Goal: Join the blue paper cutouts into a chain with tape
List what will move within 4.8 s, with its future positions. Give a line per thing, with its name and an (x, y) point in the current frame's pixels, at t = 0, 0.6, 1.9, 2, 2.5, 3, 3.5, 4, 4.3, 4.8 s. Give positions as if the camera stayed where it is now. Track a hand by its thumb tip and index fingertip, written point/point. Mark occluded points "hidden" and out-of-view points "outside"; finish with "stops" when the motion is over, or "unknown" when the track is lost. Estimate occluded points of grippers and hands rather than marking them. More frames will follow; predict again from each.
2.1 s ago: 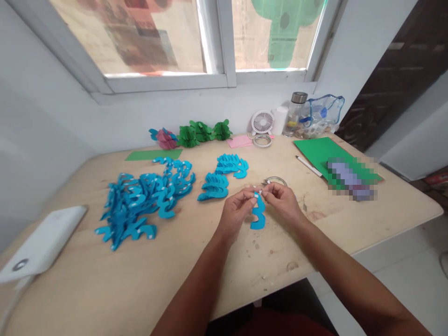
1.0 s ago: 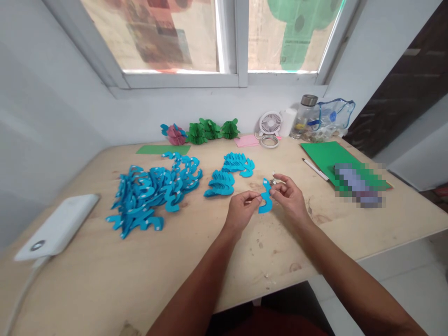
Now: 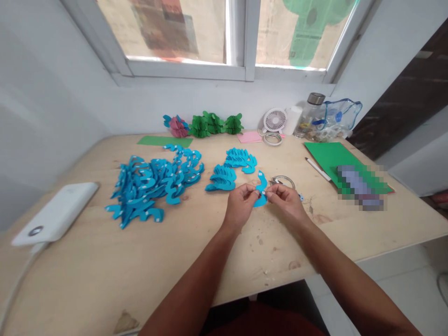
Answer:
left hand: (259, 193)/(260, 197) (261, 193)/(261, 198) (262, 193)/(262, 197) (262, 192)/(262, 196) (262, 192)/(264, 191) (259, 190)/(261, 190) (260, 190)/(264, 185) (261, 190)/(265, 190) (258, 188)/(260, 185) (258, 187)/(260, 182)

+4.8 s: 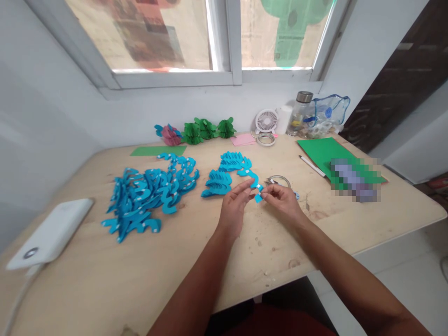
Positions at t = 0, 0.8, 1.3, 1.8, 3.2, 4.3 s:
left hand: (251, 189)/(253, 183) (257, 197)/(258, 199) (253, 198)/(258, 198) (253, 199)/(258, 198) (255, 199)/(259, 199) (252, 195)/(255, 195)

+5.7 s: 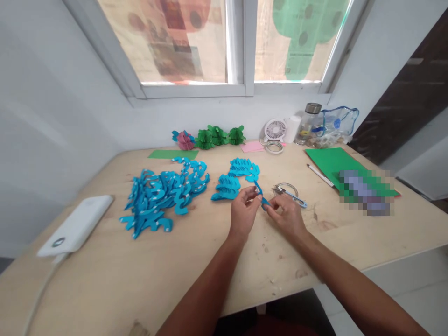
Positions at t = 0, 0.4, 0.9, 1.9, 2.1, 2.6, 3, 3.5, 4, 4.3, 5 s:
blue wavy paper cutout: (261, 194) (257, 194) (260, 201) (260, 207) (262, 207) (260, 209) (265, 212) (267, 212) (264, 212) (266, 213) (267, 215)
left hand: (262, 197)/(257, 188) (262, 195)/(251, 183) (261, 195)/(253, 183) (267, 200)/(262, 182) (270, 204)/(266, 184) (267, 202)/(263, 190) (271, 204)/(267, 191) (270, 203)/(268, 200) (265, 203)/(265, 204) (267, 204)/(268, 205) (266, 203)/(269, 205)
right hand: (266, 205)/(271, 212) (264, 208)/(270, 215) (266, 204)/(270, 214) (275, 195)/(271, 200) (272, 197)/(272, 205) (271, 199)/(272, 203) (270, 199)/(268, 199) (270, 201)/(271, 200) (270, 201)/(268, 200) stops

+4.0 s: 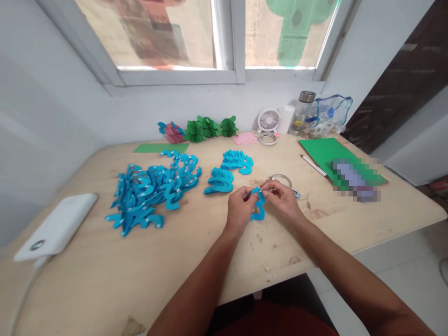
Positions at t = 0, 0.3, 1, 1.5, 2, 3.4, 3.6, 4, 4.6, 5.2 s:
right hand: (263, 192)/(262, 192) (264, 194)/(262, 194) (265, 195)/(261, 194) (264, 196)/(260, 196) (266, 197)/(258, 195) (264, 192)/(264, 198) (275, 183)/(272, 187) (283, 175)/(278, 174) (277, 180)/(274, 180) (276, 178)/(274, 181)

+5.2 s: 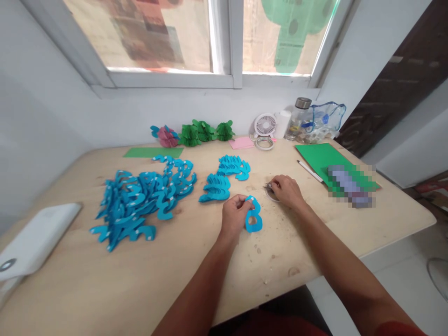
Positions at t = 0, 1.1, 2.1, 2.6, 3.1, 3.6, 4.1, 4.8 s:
blue wavy paper cutout: (253, 215) (241, 204) (244, 195) stops
left hand: (252, 200)/(253, 205) (236, 192)/(237, 193) (247, 196)/(247, 195) (250, 197)/(249, 195) (250, 196)/(250, 194) (249, 197)/(248, 196) (249, 198)/(249, 200) (252, 197)/(252, 195)
right hand: (273, 184)/(272, 188) (254, 202)/(255, 205) (253, 196)/(255, 199) stops

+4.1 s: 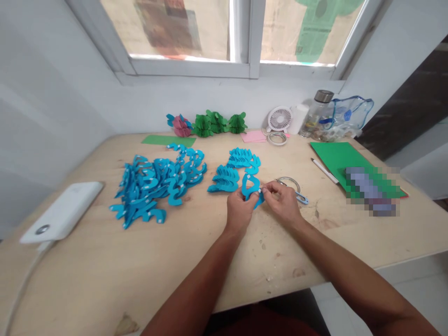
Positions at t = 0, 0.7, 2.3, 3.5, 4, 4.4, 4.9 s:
blue wavy paper cutout: hidden hidden hidden (259, 185) (255, 189) (257, 195) (259, 194)
right hand: (265, 191)/(262, 195) (264, 191)/(262, 194) (260, 196)/(257, 199) (261, 189)/(261, 197) (261, 193)/(261, 199) (287, 186)/(281, 184) (288, 189)/(282, 184)

